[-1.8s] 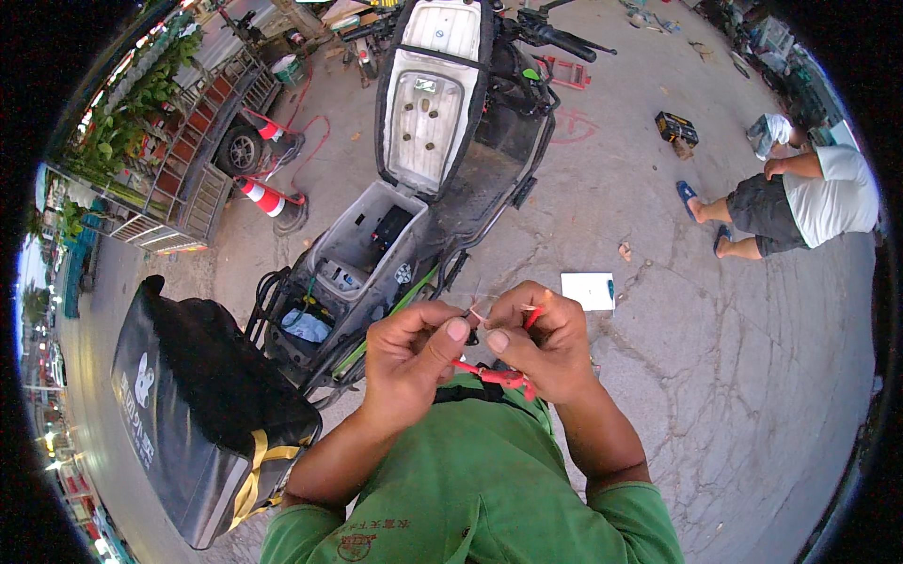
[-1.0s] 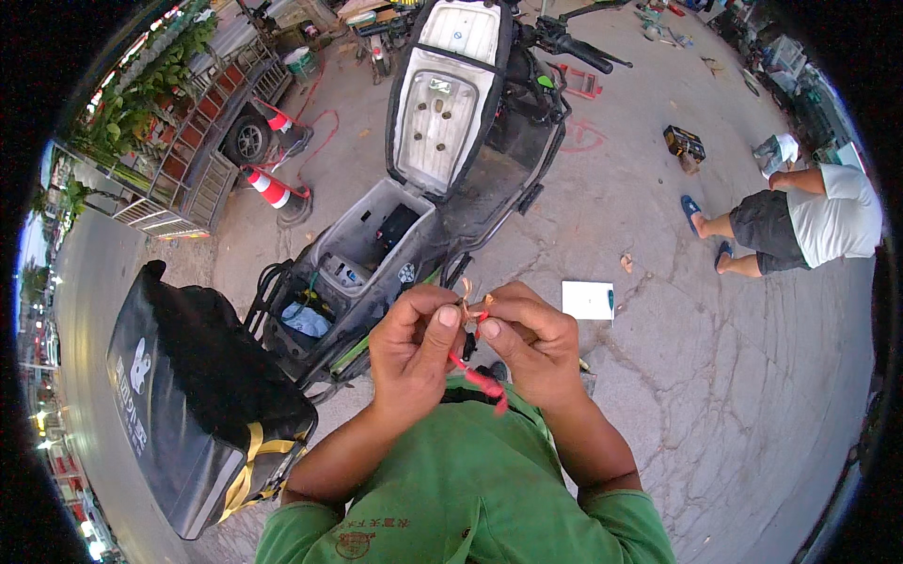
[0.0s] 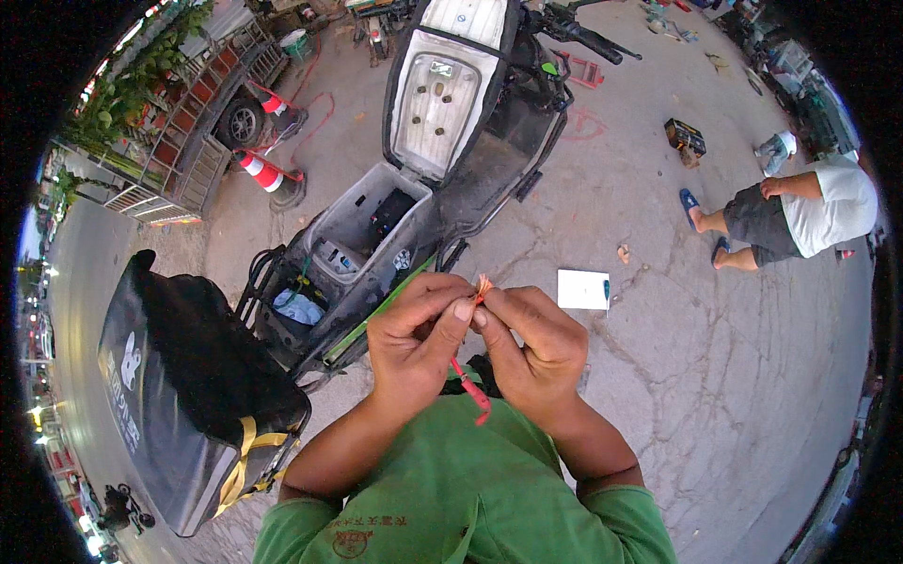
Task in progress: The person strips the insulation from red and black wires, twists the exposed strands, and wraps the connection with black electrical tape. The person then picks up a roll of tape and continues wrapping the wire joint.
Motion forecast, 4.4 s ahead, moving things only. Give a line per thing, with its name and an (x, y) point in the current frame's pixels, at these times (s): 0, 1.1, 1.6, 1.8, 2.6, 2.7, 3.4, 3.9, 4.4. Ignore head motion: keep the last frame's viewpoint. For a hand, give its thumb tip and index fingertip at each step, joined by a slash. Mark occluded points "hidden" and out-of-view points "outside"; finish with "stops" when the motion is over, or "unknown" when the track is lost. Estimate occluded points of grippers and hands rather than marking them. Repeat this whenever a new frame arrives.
red and black wire harness with connector: (456, 364) (420, 383) (403, 393) (402, 392) (393, 384) (390, 384) (396, 389) (364, 322) (367, 368)
left hand: (467, 308)/(475, 298) (450, 335)/(469, 327) (446, 353)/(459, 359) (444, 353)/(460, 354) (431, 343)/(441, 331) (430, 341)/(444, 336) (434, 348)/(444, 344) (408, 351)/(413, 333) (395, 320)/(414, 321)
right hand: (481, 315)/(483, 291) (482, 344)/(481, 292) (492, 360)/(480, 338) (495, 347)/(481, 340) (483, 349)/(483, 328) (484, 347)/(478, 329) (478, 347)/(461, 334) (440, 334)/(441, 345) (431, 318)/(416, 297)

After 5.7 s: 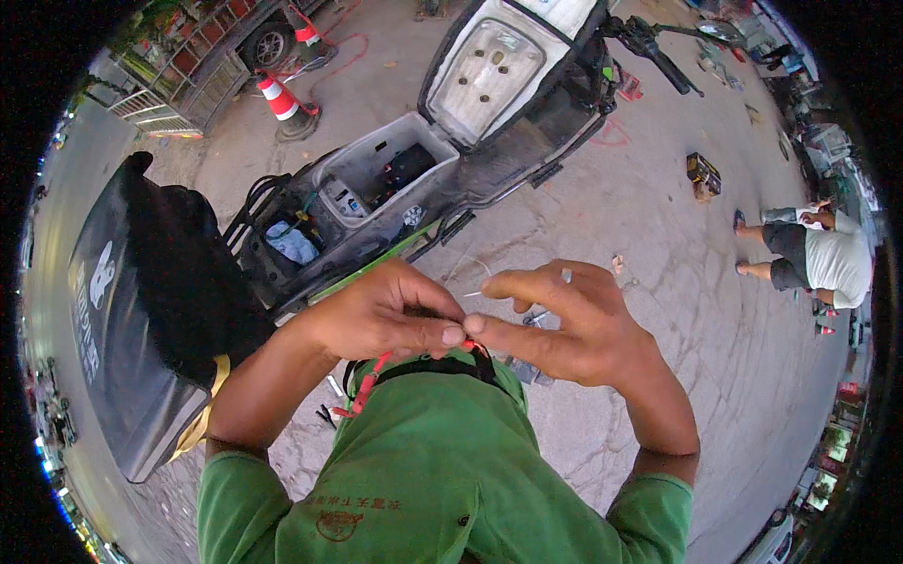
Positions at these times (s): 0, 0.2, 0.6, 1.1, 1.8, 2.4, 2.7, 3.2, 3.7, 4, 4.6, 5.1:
red and black wire harness with connector: (384, 361) (382, 368) (380, 367) (379, 361) (389, 359) (384, 359) (382, 364) (386, 363) (414, 266) (412, 354) (402, 340) (409, 340)
left hand: (459, 338)/(463, 341) (463, 350)/(466, 355) (454, 358)/(458, 360) (452, 352)/(454, 361) (460, 355)/(462, 359) (455, 357)/(450, 365) (453, 363)/(448, 368) (454, 365)/(448, 371) (445, 318)/(450, 303) (455, 315)/(454, 304) (466, 323)/(461, 320) (461, 313)/(462, 303)
right hand: (500, 337)/(477, 325) (490, 354)/(470, 345) (491, 358)/(471, 353) (504, 350)/(485, 341) (495, 362)/(493, 350) (488, 363)/(473, 357) (481, 371)/(479, 362) (489, 371)/(479, 360) (484, 293)/(486, 297) (499, 298)/(501, 292) (502, 332)/(494, 319) (504, 313)/(504, 299)

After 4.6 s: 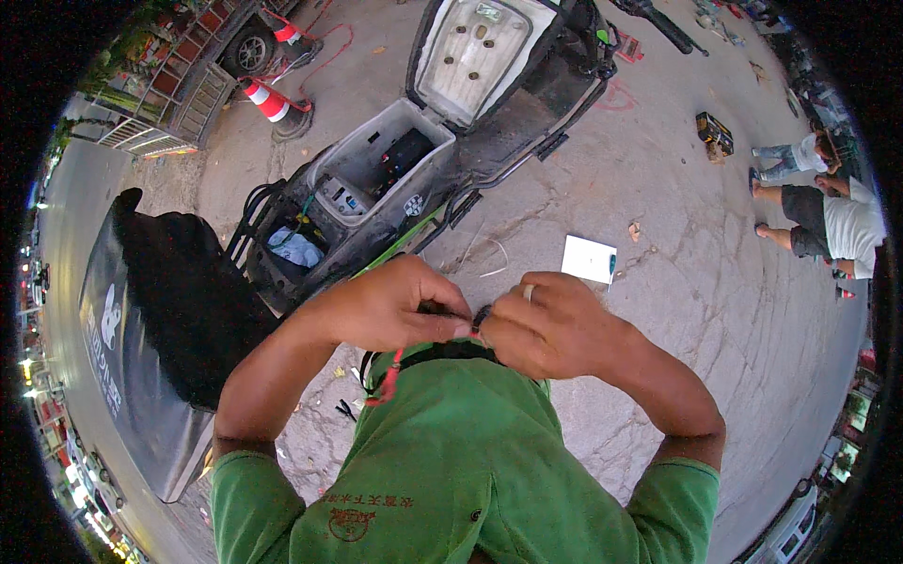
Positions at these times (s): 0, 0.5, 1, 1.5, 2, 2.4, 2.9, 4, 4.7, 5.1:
red and black wire harness with connector: (398, 357) (407, 354) (398, 354) (396, 353) (395, 349) (421, 250) (398, 332) (400, 266) (372, 357) (390, 360)
left hand: (463, 335)/(459, 329) (459, 321)/(460, 309) (458, 328)/(459, 319) (459, 326)/(460, 317) (462, 344)/(464, 337) (457, 312)/(461, 298) (457, 315)/(459, 307) (446, 313)/(439, 308) (440, 351)/(440, 347) (448, 344)/(446, 337)
right hand: (502, 339)/(493, 327) (506, 316)/(505, 301) (503, 336)/(499, 323) (513, 320)/(508, 301) (514, 348)/(498, 337) (498, 298)/(499, 302) (519, 311)/(507, 298) (480, 299)/(480, 308) (494, 359)/(471, 353) (482, 346)/(485, 339)

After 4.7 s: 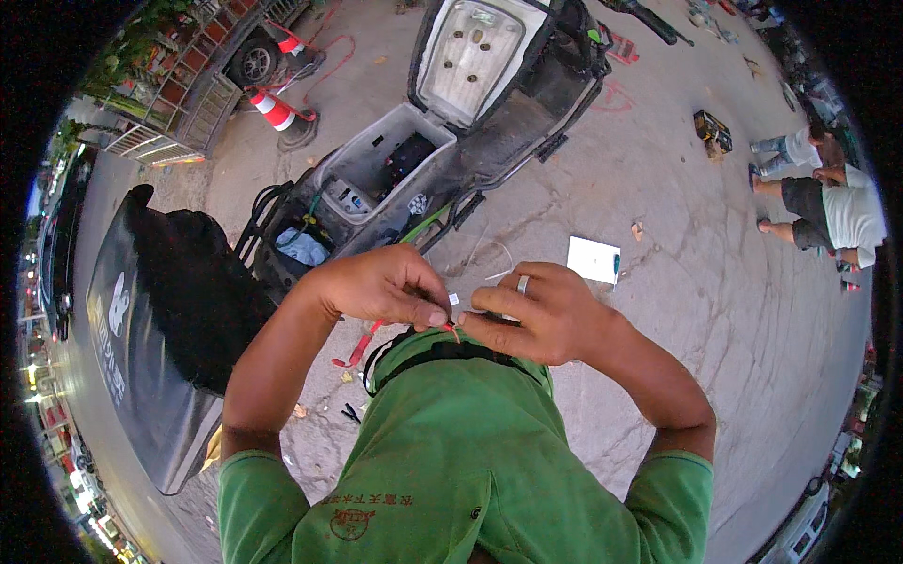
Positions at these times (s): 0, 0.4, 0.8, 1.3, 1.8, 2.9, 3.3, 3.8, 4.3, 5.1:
red and black wire harness with connector: (374, 331) (392, 337) (396, 252) (409, 331) (416, 335) (462, 330) (450, 329) (438, 229) (549, 253) (538, 283)
left hand: (441, 325)/(441, 324) (449, 320)/(447, 314) (445, 300)/(446, 289) (463, 295)/(461, 296) (475, 303)/(473, 302) (487, 281)/(492, 268) (493, 285)/(493, 275) (482, 264)/(485, 253) (532, 255)/(537, 245) (538, 286)/(546, 276)
right hand: (495, 332)/(471, 323) (483, 322)/(485, 313) (478, 287)/(479, 292) (511, 295)/(513, 267) (510, 309)/(500, 293) (525, 278)/(524, 265) (517, 284)/(528, 267) (516, 256)/(515, 262) (576, 277)/(575, 267) (563, 300)/(566, 298)

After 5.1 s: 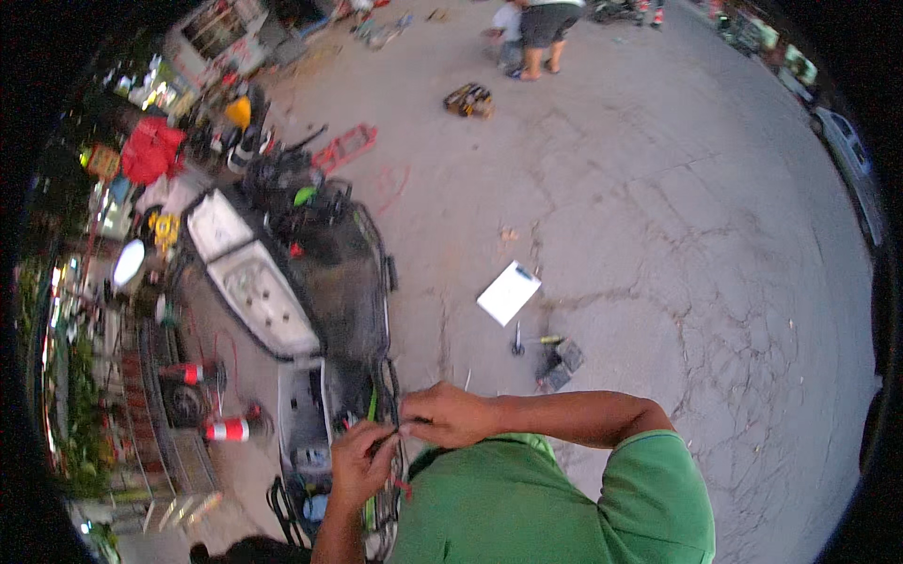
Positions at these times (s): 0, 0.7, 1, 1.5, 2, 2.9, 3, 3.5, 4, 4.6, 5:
red and black wire harness with connector: (388, 440) (445, 442) (440, 404) (408, 235) (468, 106) (397, 35) (394, 29) (371, 11) (357, 4) (342, 8) (331, 6)
left hand: (395, 438)/(392, 428) (448, 406)/(447, 398) (463, 374)/(464, 372) (442, 217)/(447, 219) (483, 87)/(483, 90) (404, 34)/(403, 31) (396, 27)/(396, 26) (371, 8)/(374, 9) (356, 5)/(356, 3) (345, 8)/(346, 9) (338, 6)/(338, 8)
right hand: (407, 435)/(417, 425) (466, 401)/(463, 389) (484, 366)/(478, 351) (460, 208)/(457, 198) (493, 82)/(497, 89) (410, 28)/(410, 32) (403, 20)/(403, 25) (374, 9)/(374, 9) (360, 3)/(360, 3) (348, 5)/(347, 5) (340, 2)/(340, 3)

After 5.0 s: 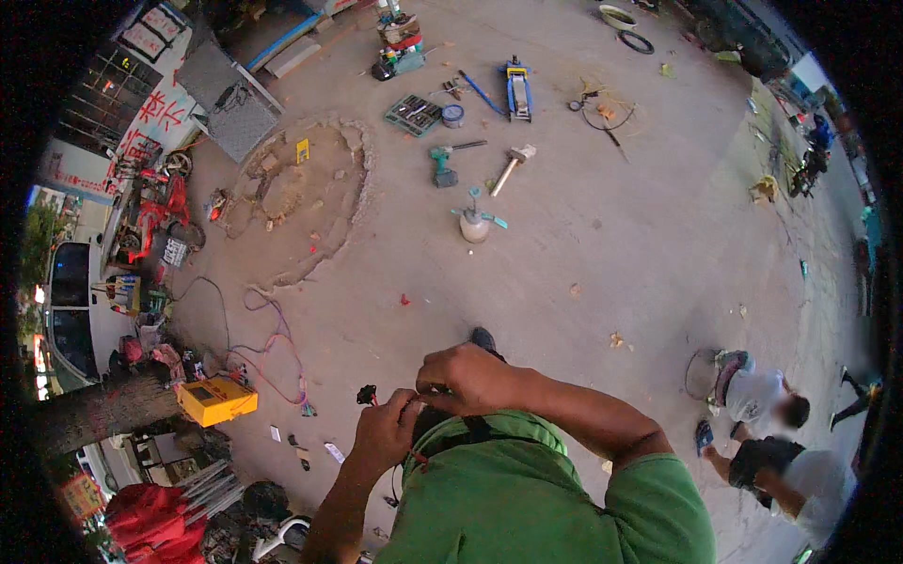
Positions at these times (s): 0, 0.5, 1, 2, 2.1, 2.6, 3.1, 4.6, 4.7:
red and black wire harness with connector: (375, 403) (306, 219) (277, 105) (328, 19) (329, 16) (313, 16) (317, 20) (370, 31) (372, 32)
left hand: (420, 404)/(416, 396) (323, 194)/(325, 204) (298, 102)/(300, 108) (347, 23)/(344, 27) (346, 19)/(344, 23) (329, 19)/(326, 22) (329, 27)/(324, 30) (378, 23)/(375, 29) (379, 23)/(376, 29)
right hand: (435, 402)/(433, 393) (326, 179)/(327, 174) (305, 87)/(307, 85) (354, 18)/(357, 20) (351, 17)/(353, 18) (332, 18)/(333, 18) (336, 18)/(336, 20) (363, 32)/(364, 35) (366, 32)/(363, 35)

